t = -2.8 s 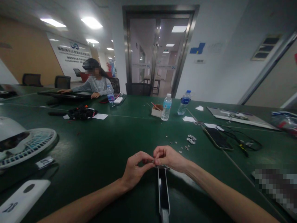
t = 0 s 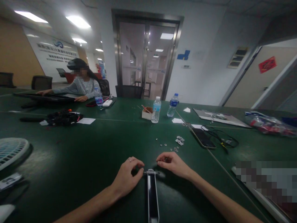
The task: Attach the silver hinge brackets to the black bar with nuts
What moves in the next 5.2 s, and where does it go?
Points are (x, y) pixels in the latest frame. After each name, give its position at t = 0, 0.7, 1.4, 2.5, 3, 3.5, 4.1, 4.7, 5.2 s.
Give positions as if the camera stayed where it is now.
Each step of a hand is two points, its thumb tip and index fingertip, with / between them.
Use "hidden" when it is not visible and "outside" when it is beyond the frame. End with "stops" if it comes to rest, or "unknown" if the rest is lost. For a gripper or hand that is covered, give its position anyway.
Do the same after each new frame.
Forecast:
small metal washer: hidden hidden hidden hidden hidden hidden (173, 153) (159, 171) (158, 172)
left hand: (143, 167)/(144, 167) (144, 172)/(144, 175) stops
right hand: (157, 162)/(156, 163) (161, 175)/(159, 174) (159, 177)/(157, 171) (159, 176)/(158, 174) (175, 145)/(173, 146) (175, 148)/(172, 148) (175, 158)/(176, 160) (161, 176)/(160, 173) (160, 177)/(159, 173)

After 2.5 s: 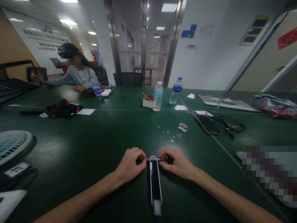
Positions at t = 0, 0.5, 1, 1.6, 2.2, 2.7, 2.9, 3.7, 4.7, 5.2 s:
small metal washer: hidden hidden hidden (175, 140) (160, 158) (160, 159) (160, 159) (159, 158) (158, 159) hidden
right hand: (161, 162)/(160, 161) (177, 132)/(175, 133) (177, 135)/(174, 135) (177, 145)/(178, 147) (163, 162)/(162, 159) (162, 164)/(161, 160) (162, 164)/(161, 160) (160, 162)/(161, 161) (160, 162)/(160, 161) (158, 163)/(158, 159)

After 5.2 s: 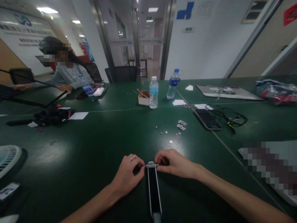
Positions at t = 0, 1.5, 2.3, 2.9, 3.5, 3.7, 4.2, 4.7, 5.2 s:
black bar with silver hinge bracket: (154, 190) (160, 177) (160, 181) (160, 182) (160, 181) (160, 182) (161, 181) (161, 186) (161, 187)
small silver nut: hidden hidden hidden hidden hidden hidden (178, 135) (166, 148) (147, 167)
left hand: (142, 167)/(144, 169) (143, 170)/(150, 158) (143, 170)/(151, 161) (143, 170)/(151, 162) (143, 170)/(151, 162) (144, 170)/(151, 163) (143, 170)/(150, 161) (146, 170)/(147, 167) (145, 169)/(147, 167)
right hand: (157, 170)/(157, 165) (163, 159)/(161, 157) (180, 136)/(177, 135) (180, 137)/(181, 137) (184, 135)/(183, 136) (182, 133)/(181, 134) (180, 134)/(181, 136) (147, 167)/(147, 171) (149, 165)/(149, 170)

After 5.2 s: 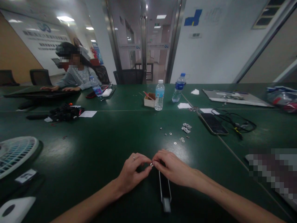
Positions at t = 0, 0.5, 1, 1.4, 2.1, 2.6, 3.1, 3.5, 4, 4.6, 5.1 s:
right hand: (153, 163)/(153, 168) (153, 164)/(153, 168) (153, 165)/(151, 170) (153, 165)/(149, 168) (169, 160)/(167, 163) (166, 162)/(164, 164) stops

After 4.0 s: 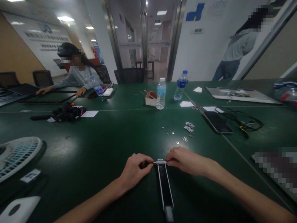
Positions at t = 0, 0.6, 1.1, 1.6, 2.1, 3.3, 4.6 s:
right hand: (169, 163)/(167, 166) (169, 163)/(167, 166) (168, 163)/(167, 166) (166, 165)/(165, 167) (169, 165)/(168, 164) (164, 159)/(162, 160) (171, 162)/(170, 163)

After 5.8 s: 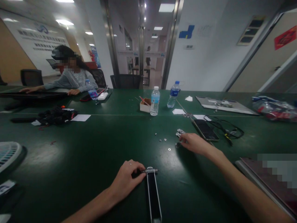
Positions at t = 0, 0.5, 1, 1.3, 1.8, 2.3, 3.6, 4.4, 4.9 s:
left hand: (143, 175)/(145, 172) (142, 174)/(146, 171) (142, 174)/(145, 173) (142, 174)/(145, 173) (142, 175)/(145, 173) (142, 174)/(143, 168) (136, 172)/(139, 176) (138, 172)/(141, 173) (140, 175)/(143, 174)
right hand: (183, 143)/(180, 143) (179, 146)/(176, 145) (178, 147)/(178, 146) (179, 147)/(179, 148) (179, 148)/(179, 148) (177, 144)/(177, 145) (162, 166)/(162, 171) (160, 170)/(160, 174) (159, 169)/(160, 174)

